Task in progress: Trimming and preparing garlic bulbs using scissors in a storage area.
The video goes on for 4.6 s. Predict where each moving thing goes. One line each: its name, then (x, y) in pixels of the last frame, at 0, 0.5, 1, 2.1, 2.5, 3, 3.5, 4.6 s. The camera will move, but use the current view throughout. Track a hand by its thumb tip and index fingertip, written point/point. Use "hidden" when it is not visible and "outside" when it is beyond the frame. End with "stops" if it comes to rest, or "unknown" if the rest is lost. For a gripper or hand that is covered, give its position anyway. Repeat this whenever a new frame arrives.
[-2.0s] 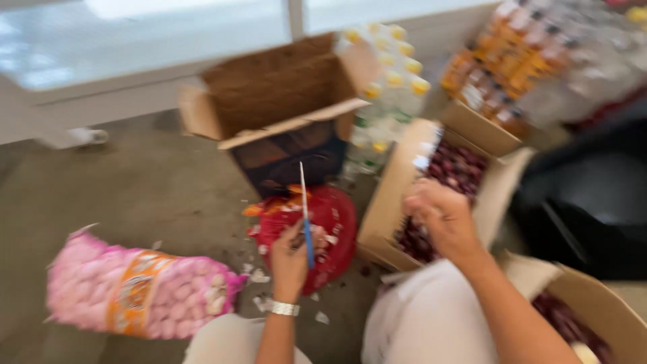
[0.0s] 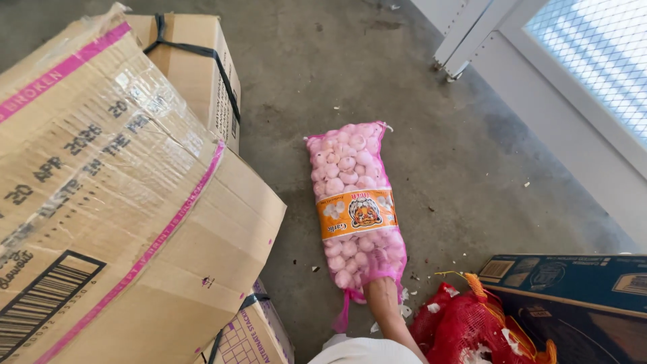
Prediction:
white garlic bulb: hidden hidden (401, 291) outside outside outside outside outside
right hand: (364, 281)/(372, 269) (381, 275)/(388, 274) (400, 298)/(409, 280) outside outside outside outside outside

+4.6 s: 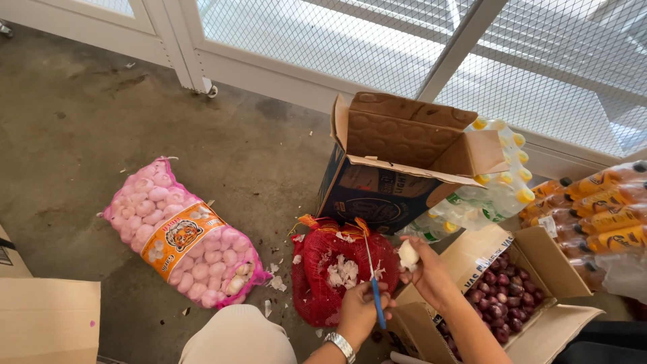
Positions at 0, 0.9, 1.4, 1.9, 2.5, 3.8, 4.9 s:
blue-handled scissors: (374, 280) (375, 275) (386, 285) (386, 287) (384, 287) (368, 269) (383, 314)
white garlic bulb: (407, 255) (396, 254) (397, 249) (392, 251) (372, 259) (359, 274) (411, 269)
left hand: (385, 297)/(385, 286) (391, 304)/(373, 270) (395, 311)/(385, 289) (398, 312)/(386, 289) (395, 317)/(396, 299) (382, 281)/(382, 268) (409, 302)/(406, 277)
right hand: (414, 241)/(402, 241) (407, 242)/(392, 245) (405, 242)/(396, 241) (395, 254)/(389, 238) (394, 249)/(384, 243) (362, 282)/(356, 267) (418, 269)/(413, 254)

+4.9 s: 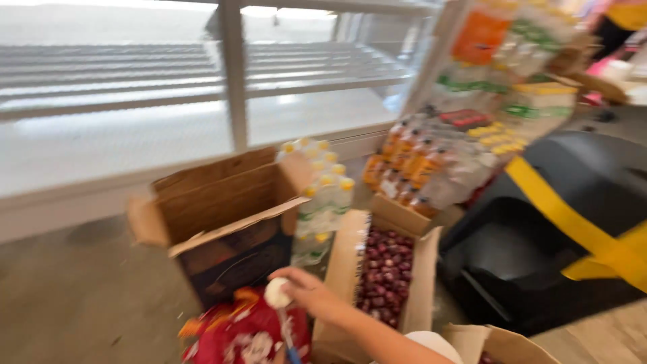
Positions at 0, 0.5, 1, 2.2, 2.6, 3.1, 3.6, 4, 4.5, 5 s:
blue-handled scissors: (288, 344) (273, 308) (280, 321) (276, 319) (274, 320) (269, 319) (273, 318) (269, 321) (275, 321) (274, 323)
white garlic bulb: (277, 292) (280, 298) (294, 287) (290, 270) (291, 271) (289, 272) (289, 271) (288, 273) (288, 275) (284, 271)
left hand: (302, 316)/(290, 297) (289, 298)/(273, 293) (287, 351)/(258, 310) (278, 348)/(258, 313) (283, 344)/(258, 313) (282, 341)/(256, 313) (284, 343)/(258, 314) (285, 343)/(267, 320) stops
right hand: (281, 288)/(272, 278) (288, 279)/(276, 283) (300, 260)/(284, 281) (294, 256)/(280, 263) (297, 254)/(281, 261) (295, 256)/(278, 263) (296, 255)/(279, 260) (292, 260)/(276, 263) (293, 263)/(276, 266) (290, 266)/(276, 253)

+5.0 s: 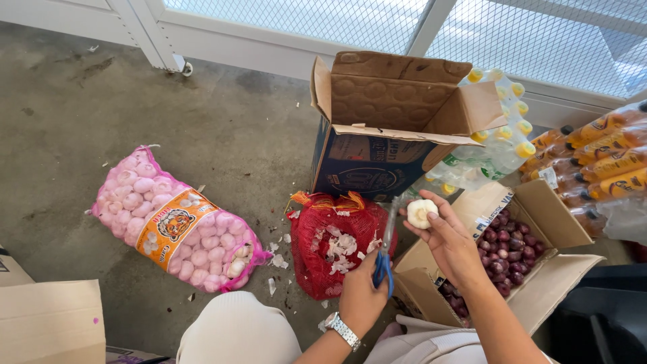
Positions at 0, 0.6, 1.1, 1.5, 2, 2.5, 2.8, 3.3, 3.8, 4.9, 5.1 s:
blue-handled scissors: (384, 252) (391, 258) (396, 258) (398, 260) (389, 259) (390, 258) (398, 260) (397, 256) (400, 260) (400, 261) (408, 273)
white garlic bulb: (422, 213) (430, 210) (431, 208) (432, 208) (428, 211) (416, 219) (424, 218) (430, 210) (432, 222) (437, 219) (437, 217)
left hand: (388, 277)/(381, 247) (388, 282)/(383, 246) (399, 289)/(389, 250) (399, 292)/(393, 250) (395, 284)/(392, 259) (395, 285)/(385, 254) (396, 287)/(387, 247) (401, 285)/(392, 247) (398, 286)/(387, 246) (393, 289)/(393, 254) (395, 294)/(397, 263)
right hand: (432, 212)/(420, 192) (435, 213)/(429, 188) (438, 212)/(432, 189) (438, 212)/(432, 188) (436, 213)/(428, 190) (425, 219)/(416, 197) (426, 214)/(417, 198) (446, 203)/(422, 194) (451, 205)/(428, 210) (456, 202)/(432, 208) (457, 202)/(432, 206)

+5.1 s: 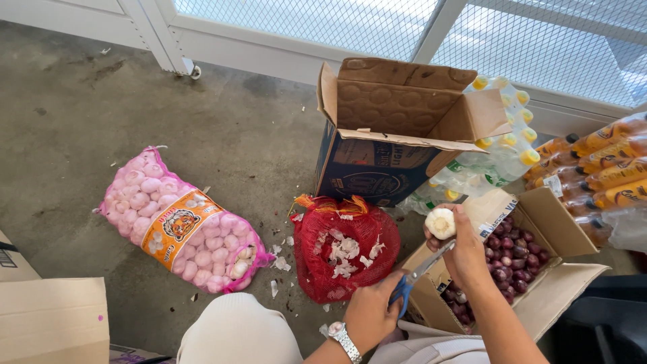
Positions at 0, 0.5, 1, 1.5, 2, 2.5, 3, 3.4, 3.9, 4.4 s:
blue-handled scissors: (410, 278) (385, 257) (393, 260) (399, 261) stops
white garlic bulb: (441, 222) (436, 226) (437, 225) (439, 222) (438, 218) (439, 218) (437, 218) (434, 218) (434, 221) (423, 218)
left hand: (398, 299)/(400, 267) (385, 285)/(381, 250) (386, 285)/(385, 250) (392, 287)/(387, 247) (400, 290)/(391, 251) (391, 288)/(388, 249) (396, 288)/(390, 249) stops
right hand: (461, 208)/(436, 212) (453, 209)/(427, 216) (454, 208)/(430, 215) (459, 208)/(434, 207) (456, 212)/(439, 201) (450, 214)/(435, 202) (449, 214)/(434, 202) (447, 214)/(432, 201) (446, 214)/(433, 201) (441, 213)/(420, 194)

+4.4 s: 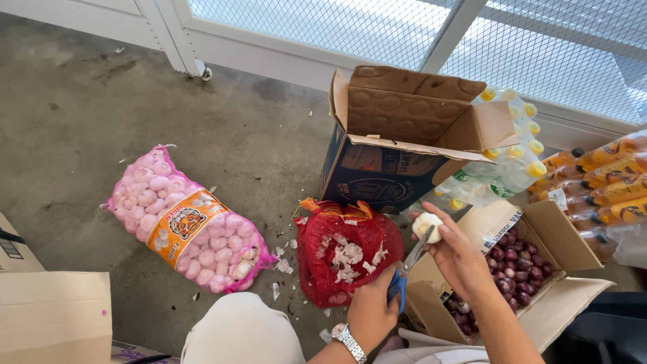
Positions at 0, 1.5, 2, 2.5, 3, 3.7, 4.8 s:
blue-handled scissors: (403, 268) (401, 269) (403, 275) (402, 275) (402, 270) (385, 254) (395, 267)
white garlic bulb: (428, 227) (445, 241) (454, 234) (451, 234) (439, 239) (426, 224) (431, 223)
left hand: (399, 296)/(395, 259) (393, 294)/(395, 256) (394, 297)/(395, 257) (389, 296)/(391, 256) (397, 297)/(396, 260) (385, 282)/(378, 243) (387, 291)/(391, 260)
right hand: (446, 224)/(425, 204) (454, 218)/(429, 238) (473, 214)/(445, 223) (472, 216)/(443, 223) (459, 220)/(435, 227) (431, 233)/(429, 206) (427, 239)/(433, 205)

